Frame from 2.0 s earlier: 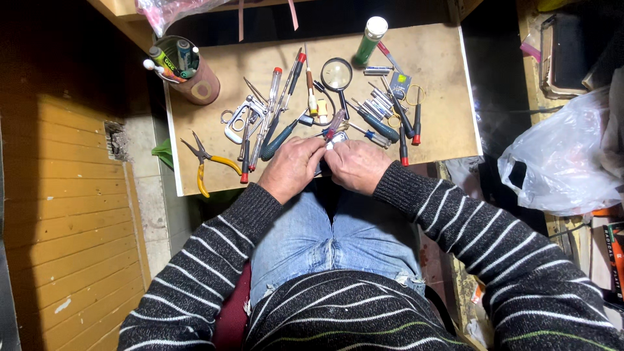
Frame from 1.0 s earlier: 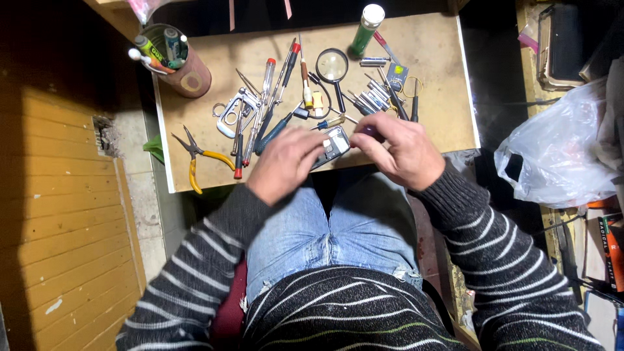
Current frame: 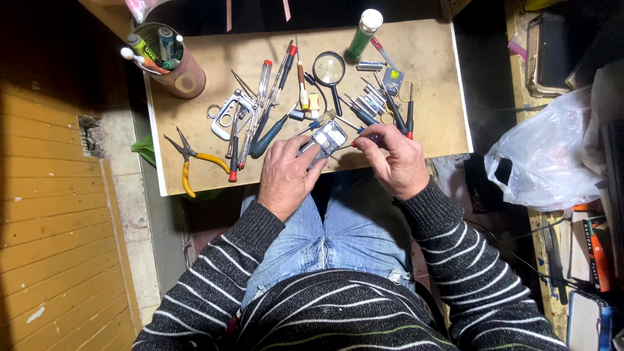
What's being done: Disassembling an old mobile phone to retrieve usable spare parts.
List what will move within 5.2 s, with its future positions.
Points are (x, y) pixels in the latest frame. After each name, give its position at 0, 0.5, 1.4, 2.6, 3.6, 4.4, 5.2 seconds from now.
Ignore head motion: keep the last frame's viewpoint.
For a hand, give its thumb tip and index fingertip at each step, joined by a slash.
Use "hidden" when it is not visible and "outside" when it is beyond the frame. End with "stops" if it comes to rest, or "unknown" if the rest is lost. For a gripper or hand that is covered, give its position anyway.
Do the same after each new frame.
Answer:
small maroon-handled screwdriver: (359, 142) (358, 144) (353, 144) hidden hidden hidden (332, 123)
left hand: (326, 161)/(317, 148) (326, 161)/(319, 150) (325, 160)/(317, 148) (331, 155)/(340, 156) (336, 156)/(328, 163) (342, 153)/(349, 155) (338, 146)/(342, 142)
right hand: (360, 140)/(361, 135) (358, 139)/(359, 136) (344, 143)/(349, 137) (341, 150)/(353, 151) (332, 165)/(337, 152) (344, 151)/(356, 157) (349, 125)/(351, 121)

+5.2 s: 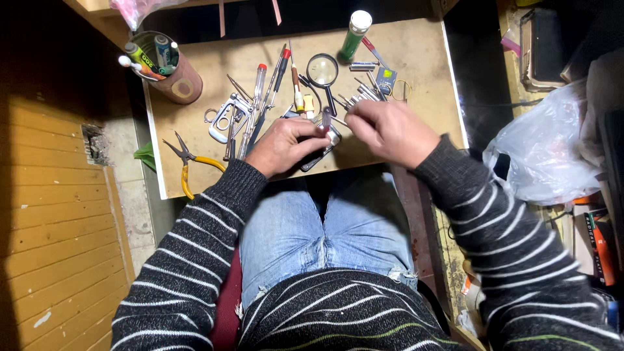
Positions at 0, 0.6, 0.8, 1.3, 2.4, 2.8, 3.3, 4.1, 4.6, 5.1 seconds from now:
small maroon-handled screwdriver: (326, 122) (309, 107) (311, 107) (314, 108) (321, 104) (381, 127) (355, 145) (350, 146) (370, 146) (393, 147)
left hand: (332, 144)/(336, 141) (311, 134)/(313, 137) (311, 135)/(313, 137) (313, 135)/(313, 141) (314, 133)/(315, 135) (319, 158)/(315, 138) (319, 157)/(306, 135) (320, 149)/(320, 141) (316, 151)/(319, 143) (323, 161)/(320, 146)
right hand: (342, 123)/(344, 120) (325, 156)/(328, 151) (322, 152)/(325, 147) (325, 161)/(323, 148) (334, 143)/(333, 135) (365, 127)/(358, 124) (331, 155)/(343, 139) (334, 147)/(333, 156) (333, 143)/(331, 136) (389, 138)/(382, 141)

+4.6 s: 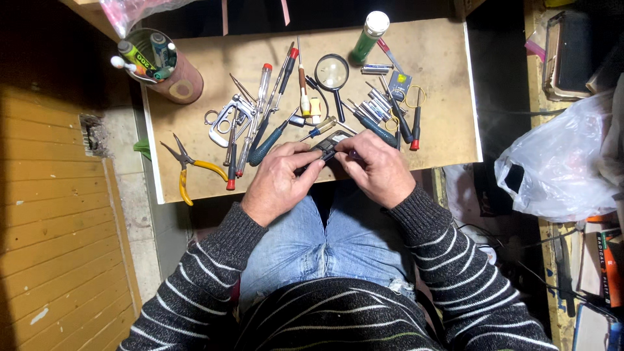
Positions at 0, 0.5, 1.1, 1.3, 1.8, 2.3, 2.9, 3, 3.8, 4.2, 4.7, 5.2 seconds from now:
small maroon-handled screwdriver: (379, 162) (404, 165) hidden hidden hidden hidden hidden hidden hidden hidden hidden hidden
black-handled precision screwdriver: (396, 108) (396, 108) (396, 108) (398, 107) (423, 124) (369, 180) (368, 177) (368, 179) (367, 178) (359, 177) (440, 114) (427, 118)
left hand: (321, 163)/(325, 155) (328, 173)/(326, 156) (329, 172)/(324, 154) (331, 170)/(325, 153) (334, 166)/(333, 150) (335, 167)/(336, 152) (335, 167)/(338, 159) (334, 167)/(338, 159) (334, 167)/(338, 160) (336, 167)/(339, 159) (335, 167)/(338, 159) (336, 167)/(329, 147)
right hand: (340, 156)/(339, 148) (400, 156)/(393, 158) (403, 129)/(410, 120) (399, 124)/(405, 119) (417, 129)/(420, 115) (366, 183)/(364, 176) (365, 179)/(362, 173) (364, 180)/(361, 176) (364, 181)/(361, 175) (363, 187)/(357, 173) (437, 128)/(443, 114) (375, 161)/(374, 153)

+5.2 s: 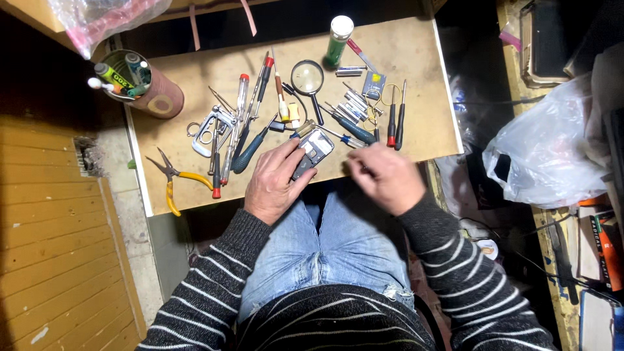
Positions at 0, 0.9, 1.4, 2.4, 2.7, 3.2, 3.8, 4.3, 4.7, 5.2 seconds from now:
small maroon-handled screwdriver: hidden (355, 150) (360, 160) (349, 157) (349, 157) (347, 157) (321, 149) hidden hidden hidden
left hand: (315, 170)/(306, 150) (314, 171)/(306, 152) (314, 170)/(308, 154) (313, 170)/(308, 154) (314, 170)/(308, 154) (313, 170)/(308, 154) (305, 166)/(309, 164) (316, 161)/(321, 165) (318, 164)/(320, 169) (320, 167)/(318, 172)
right hand: (354, 161)/(353, 154) (345, 149)/(340, 146) (364, 151)/(357, 153) (349, 151)/(344, 151) (347, 150)/(342, 151) (345, 149)/(342, 152) (302, 150)/(314, 150) (307, 147)/(329, 152) (315, 161)/(338, 165) (310, 174)/(326, 167)

